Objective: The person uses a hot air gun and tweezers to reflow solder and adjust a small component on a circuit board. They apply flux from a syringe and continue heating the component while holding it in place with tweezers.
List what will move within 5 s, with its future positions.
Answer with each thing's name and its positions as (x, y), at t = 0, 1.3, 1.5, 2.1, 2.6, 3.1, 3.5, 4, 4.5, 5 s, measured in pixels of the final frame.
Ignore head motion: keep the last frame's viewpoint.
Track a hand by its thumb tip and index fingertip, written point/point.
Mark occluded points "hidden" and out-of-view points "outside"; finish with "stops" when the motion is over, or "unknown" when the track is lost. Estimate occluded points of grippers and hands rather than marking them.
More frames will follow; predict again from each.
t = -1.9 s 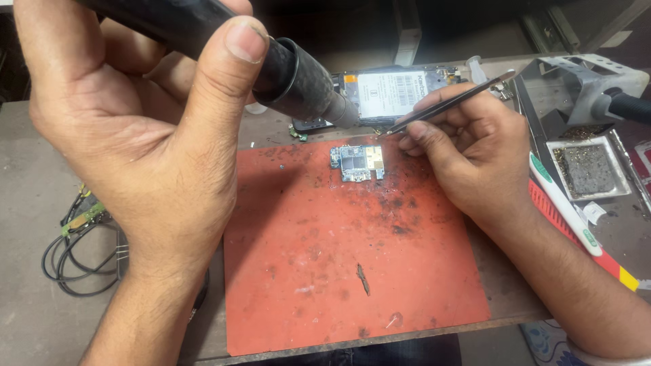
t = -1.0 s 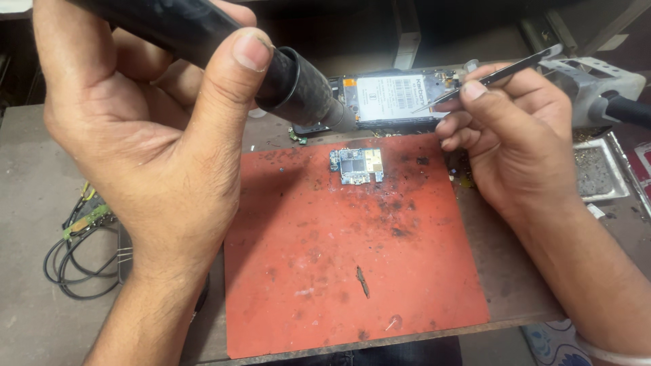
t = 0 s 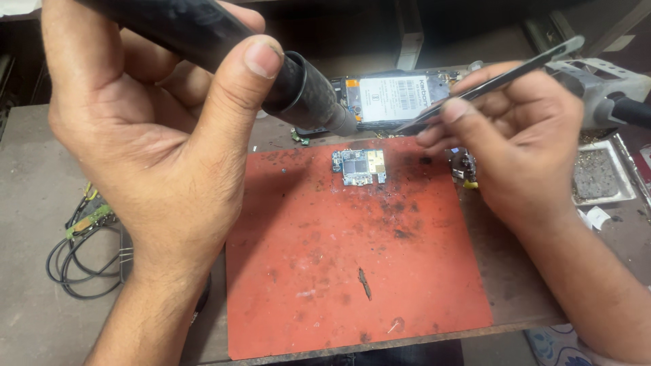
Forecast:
black hot air gun: (216, 45) (245, 59) (249, 59) (248, 61) stops
metal tweezers: (484, 87) (426, 122) (426, 123) (424, 126) (424, 125) (423, 125) (422, 124) (422, 125) (425, 130) (426, 130)
left hand: (250, 55)/outside (293, 59)/outside (295, 62)/outside (295, 58)/outside (294, 57)/outside (289, 70)/(213, 6) (285, 78)/(216, 14) (289, 70)/(211, 3) stops
right hand: (456, 107)/(457, 90) (397, 143)/(395, 124) (397, 143)/(395, 124) (394, 143)/(394, 124) (396, 142)/(396, 125) (394, 142)/(394, 125) (392, 144)/(392, 125) (394, 144)/(392, 123) (395, 145)/(393, 131) (394, 146)/(392, 130)

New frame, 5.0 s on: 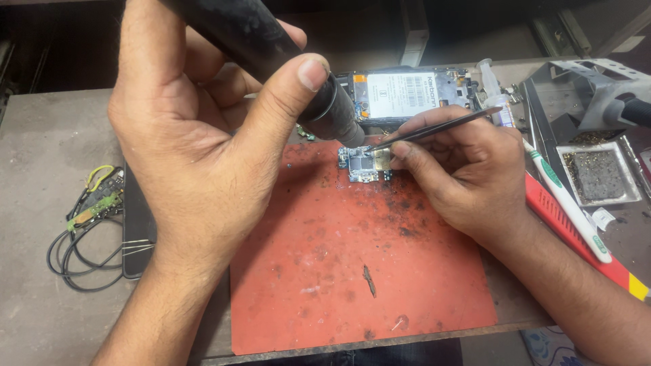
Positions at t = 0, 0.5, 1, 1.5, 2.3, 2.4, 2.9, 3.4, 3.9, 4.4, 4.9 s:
left hand: (307, 61)/outside (305, 58)/outside (301, 63)/outside (292, 76)/(226, 12) (304, 54)/outside (306, 57)/outside (293, 74)/(226, 3) (299, 62)/outside (299, 65)/(231, 6) (292, 77)/(230, 13) (294, 70)/(226, 9)

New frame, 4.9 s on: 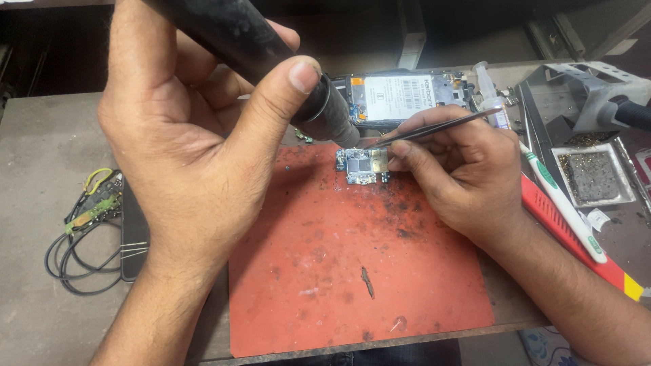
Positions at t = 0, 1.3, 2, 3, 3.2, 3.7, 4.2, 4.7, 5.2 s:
metal tweezers: (434, 128) (461, 108) (451, 110) (450, 111) (450, 111) (452, 118) (436, 125) (432, 127) (431, 128)
left hand: (291, 71)/(222, 11) (300, 51)/outside (294, 56)/outside (298, 65)/outside (305, 53)/outside (291, 67)/(229, 13) (311, 57)/outside (307, 71)/(244, 13) (308, 68)/(237, 3)
right hand: (403, 145)/(400, 129) (425, 128)/(432, 109) (416, 130)/(418, 114) (416, 128)/(418, 115) (416, 130)/(417, 114) (415, 137)/(417, 119) (405, 142)/(405, 125) (402, 145)/(401, 131) (400, 145)/(400, 131)

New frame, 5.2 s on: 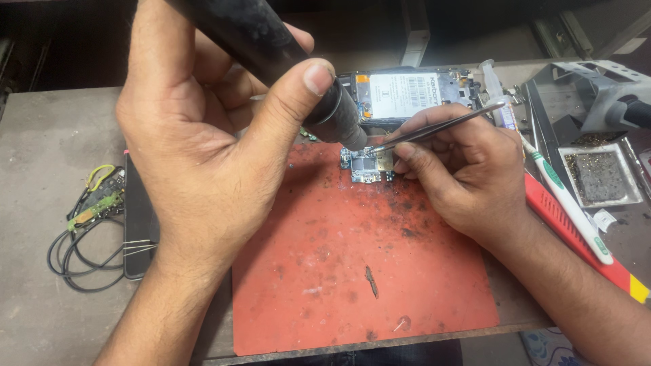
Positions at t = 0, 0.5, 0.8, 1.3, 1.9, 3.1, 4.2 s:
left hand: (315, 66)/outside (309, 70)/(239, 2) (311, 68)/outside (317, 62)/outside (302, 77)/(228, 0) (314, 67)/outside (310, 74)/outside

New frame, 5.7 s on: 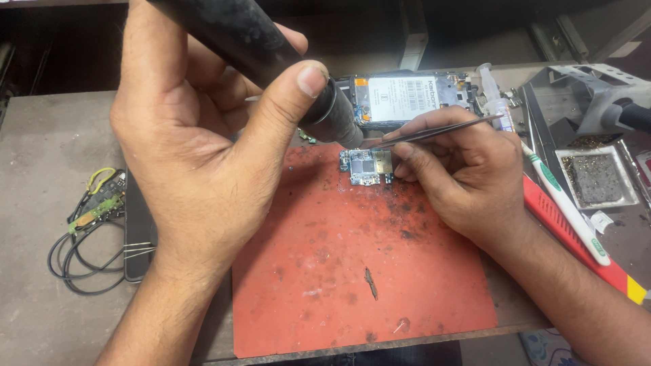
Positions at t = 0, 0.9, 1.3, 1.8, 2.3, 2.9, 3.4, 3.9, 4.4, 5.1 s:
metal tweezers: (434, 132) (435, 131) (436, 130) (443, 127) (439, 128) (433, 131) (433, 133) (434, 132) (434, 132) (452, 124)
left hand: (307, 69)/outside (307, 69)/(239, 9) (305, 66)/(232, 4) (299, 71)/outside (301, 75)/outside (309, 66)/outside (301, 76)/(231, 5) (310, 63)/outside (302, 75)/outside (303, 67)/outside
right hand: (404, 145)/(404, 133) (403, 145)/(405, 131) (404, 144)/(403, 128) (411, 140)/(414, 124) (407, 142)/(407, 125) (406, 146)/(401, 130) (405, 147)/(400, 131) (406, 147)/(401, 132) (406, 147)/(403, 132) (418, 138)/(424, 119)

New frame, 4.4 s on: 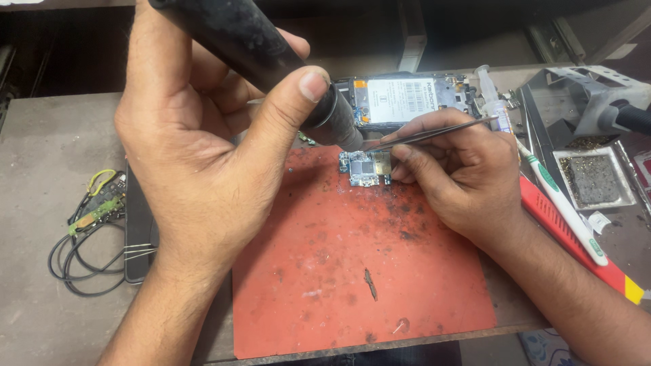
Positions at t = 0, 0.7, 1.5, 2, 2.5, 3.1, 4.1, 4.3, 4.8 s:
black hot air gun: (258, 58) (255, 58) (255, 58) (260, 61) (259, 61) (258, 58) (245, 62) (248, 62) (220, 47)
metal tweezers: (432, 133) (451, 125) (465, 108) stops
left hand: (302, 78)/(230, 0) (303, 69)/outside (304, 72)/outside (312, 70)/outside (312, 70)/outside (298, 78)/(234, 17) (286, 61)/(218, 3) (282, 60)/(221, 19) (280, 57)/outside
right hand: (405, 149)/(402, 133) (417, 140)/(423, 121) (427, 129)/(436, 105) (425, 128)/(434, 105) (426, 130)/(436, 106) (432, 124)/(436, 106) (429, 127)/(429, 109) stops

